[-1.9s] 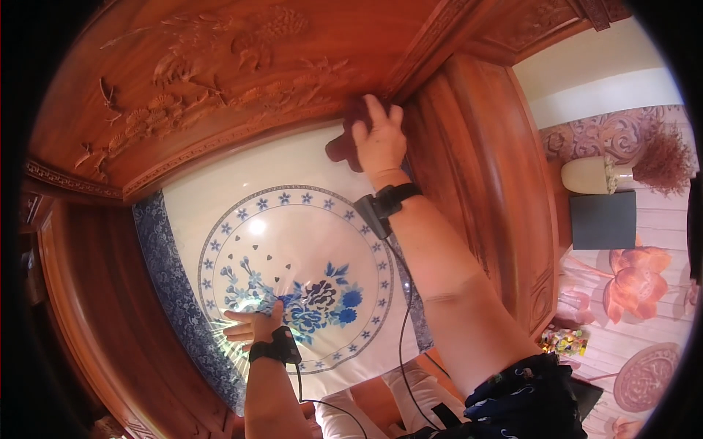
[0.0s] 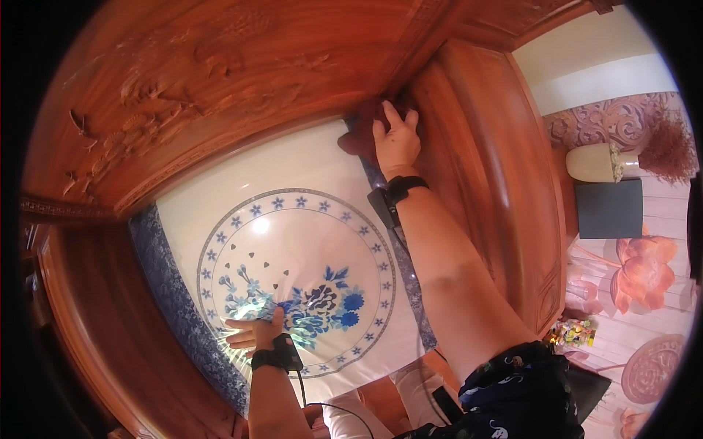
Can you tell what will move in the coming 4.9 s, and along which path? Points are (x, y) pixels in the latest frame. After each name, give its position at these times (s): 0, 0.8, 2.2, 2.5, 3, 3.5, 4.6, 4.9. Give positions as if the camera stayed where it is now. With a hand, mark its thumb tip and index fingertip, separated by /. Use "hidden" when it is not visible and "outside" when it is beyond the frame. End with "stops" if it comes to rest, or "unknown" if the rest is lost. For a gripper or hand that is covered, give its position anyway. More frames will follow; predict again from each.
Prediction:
maroon cleaning cloth: (364, 130) (340, 141) (388, 81) (367, 93) (333, 144) (311, 120) (265, 149) (256, 191)
left hand: (278, 328)/(240, 322) (269, 333)/(248, 322) (270, 342)/(269, 320) (270, 347)/(267, 326) (264, 336)/(247, 328) (280, 347)/(265, 325) (284, 304)/(235, 321) (286, 309)/(232, 323)
right hand: (376, 122)/(386, 102) (350, 135)/(347, 111) (416, 66)/(435, 40) (391, 82)/(405, 56) (358, 121)/(376, 105) (336, 103)/(355, 92) (281, 126)/(299, 105) (258, 158)/(265, 146)

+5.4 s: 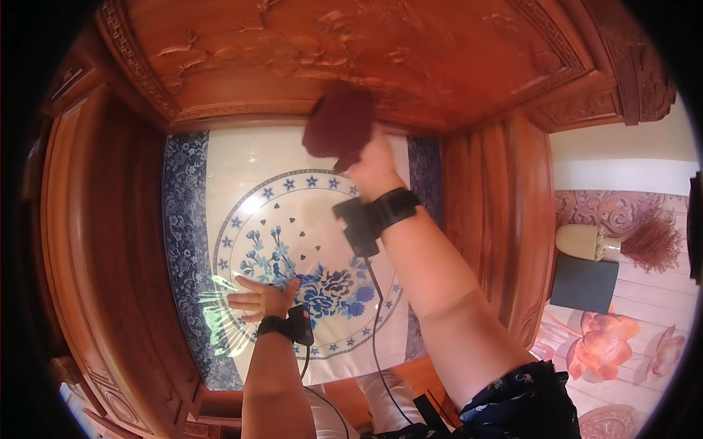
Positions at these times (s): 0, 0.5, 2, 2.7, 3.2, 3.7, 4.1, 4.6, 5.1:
maroon cleaning cloth: (341, 124) (431, 160) (151, 154) (435, 215) (464, 205) (430, 393) (406, 395) (445, 434) (464, 398)
left hand: (293, 286)/(235, 283) (292, 283)/(231, 284) (233, 284)/(210, 287) (256, 314)/(260, 292) (248, 319)/(264, 293) (277, 271)/(226, 267) (384, 393)/(391, 365) (456, 438)/(450, 428) (488, 384)/(481, 366)
right hand: (354, 111)/(342, 108) (434, 160)/(421, 152) (162, 132)/(151, 135) (448, 206)/(445, 187) (479, 215)/(474, 208) (448, 393)/(451, 379) (436, 399)/(431, 380) (473, 416)/(460, 412) (492, 424)/(489, 410)

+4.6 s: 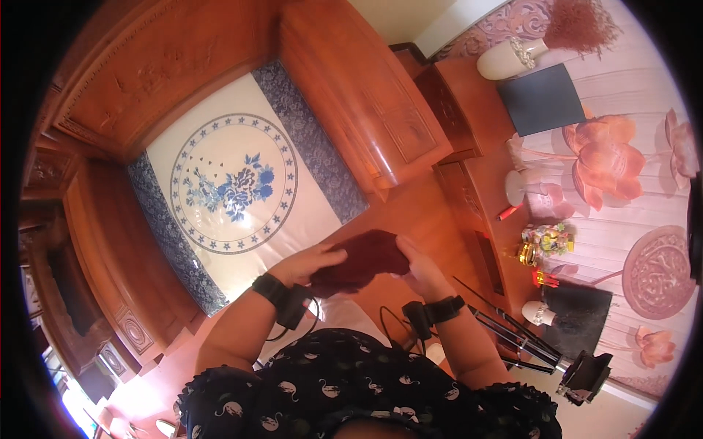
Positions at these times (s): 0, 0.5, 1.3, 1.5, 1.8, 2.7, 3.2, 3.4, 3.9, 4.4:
maroon cleaning cloth: (360, 260) (320, 195) (259, 108) (274, 82) (284, 52) (288, 29) (287, 32) (296, 48) (290, 57) (296, 52)
left hand: (344, 248)/(359, 250) (314, 165)/(319, 159) (255, 89)/(258, 87) (267, 70)/(270, 63) (285, 44)/(279, 34) (283, 35)/(284, 19) (284, 39)/(281, 24) (290, 50)/(291, 35) stops
right hand: (398, 237)/(384, 238) (449, 252)/(445, 239) (387, 158)/(424, 140) (383, 155)/(423, 131) (380, 158)/(422, 133) stops

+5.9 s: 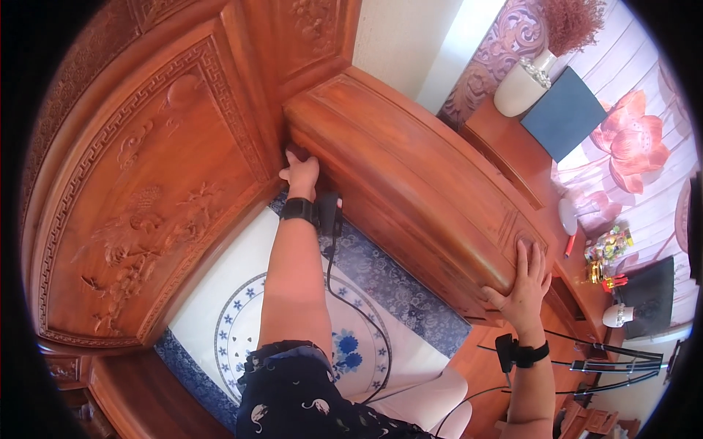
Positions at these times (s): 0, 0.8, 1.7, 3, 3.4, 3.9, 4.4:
maroon cleaning cloth: (301, 157) (318, 179) (330, 195) (334, 207) stops
left hand: (313, 161)/(286, 149) (325, 177)/(303, 158) (328, 203)/(306, 172) (343, 226)/(336, 188) (333, 225)/(338, 188) (324, 214)/(330, 181) (324, 214)/(329, 180)

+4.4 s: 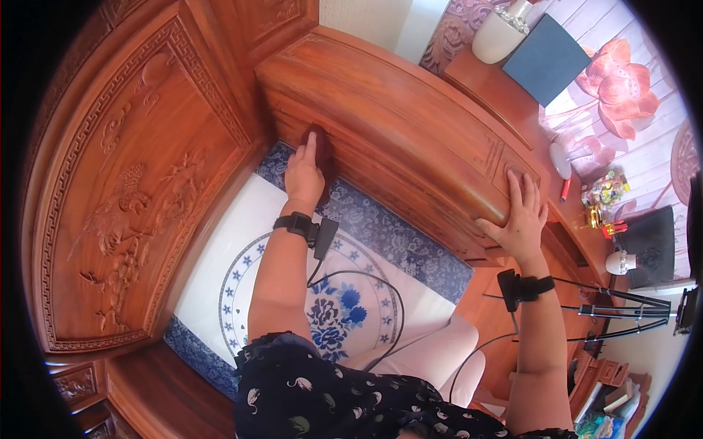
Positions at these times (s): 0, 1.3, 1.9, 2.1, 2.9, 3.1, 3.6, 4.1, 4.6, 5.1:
maroon cleaning cloth: (323, 156) (323, 173) (320, 152) (319, 154) (370, 202) (409, 228) (344, 149) (441, 238) (418, 194) (428, 227)
left hand: (311, 168)/(311, 134) (351, 185)/(342, 151) (331, 161)/(314, 134) (326, 158)/(312, 131) (417, 204)/(400, 174) (455, 239)/(444, 206) (357, 146)/(328, 139) (484, 238)/(475, 217) (416, 185)/(394, 167) (466, 223)/(438, 203)
right hand: (480, 223)/(512, 173) (482, 221)/(513, 172) (485, 220)/(514, 171) (484, 221)/(513, 172) (479, 220)/(511, 181) (478, 260)/(508, 230) (513, 340)/(527, 326) (504, 341)/(515, 326) (514, 362)/(521, 351) (507, 365)/(512, 356)

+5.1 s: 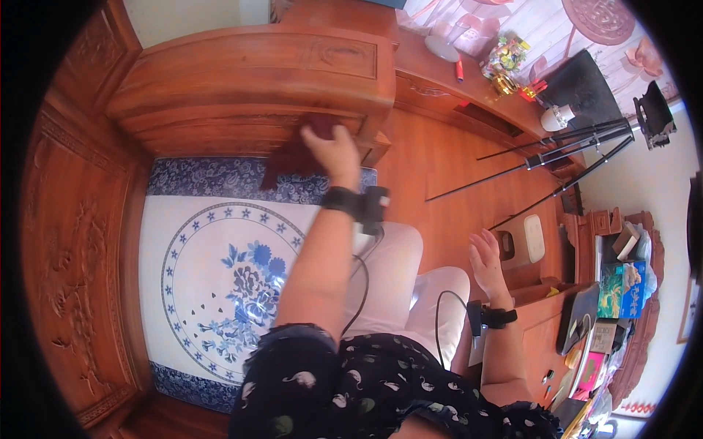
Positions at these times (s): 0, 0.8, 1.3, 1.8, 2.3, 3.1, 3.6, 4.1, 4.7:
maroon cleaning cloth: (299, 150) (362, 171) (333, 154) (227, 156) (253, 167) (243, 170) (247, 169) stops
left hand: (332, 127)/(299, 124) (349, 155)/(343, 151) (305, 142)/(294, 144) (194, 143)/(184, 156) (219, 148)/(209, 155) (207, 152)/(199, 158) (211, 152)/(206, 159) stops
right hand: (471, 249)/(473, 238) (454, 189)/(458, 163) (381, 110)/(386, 74) (376, 107)/(372, 70) (372, 112)/(366, 72) stops

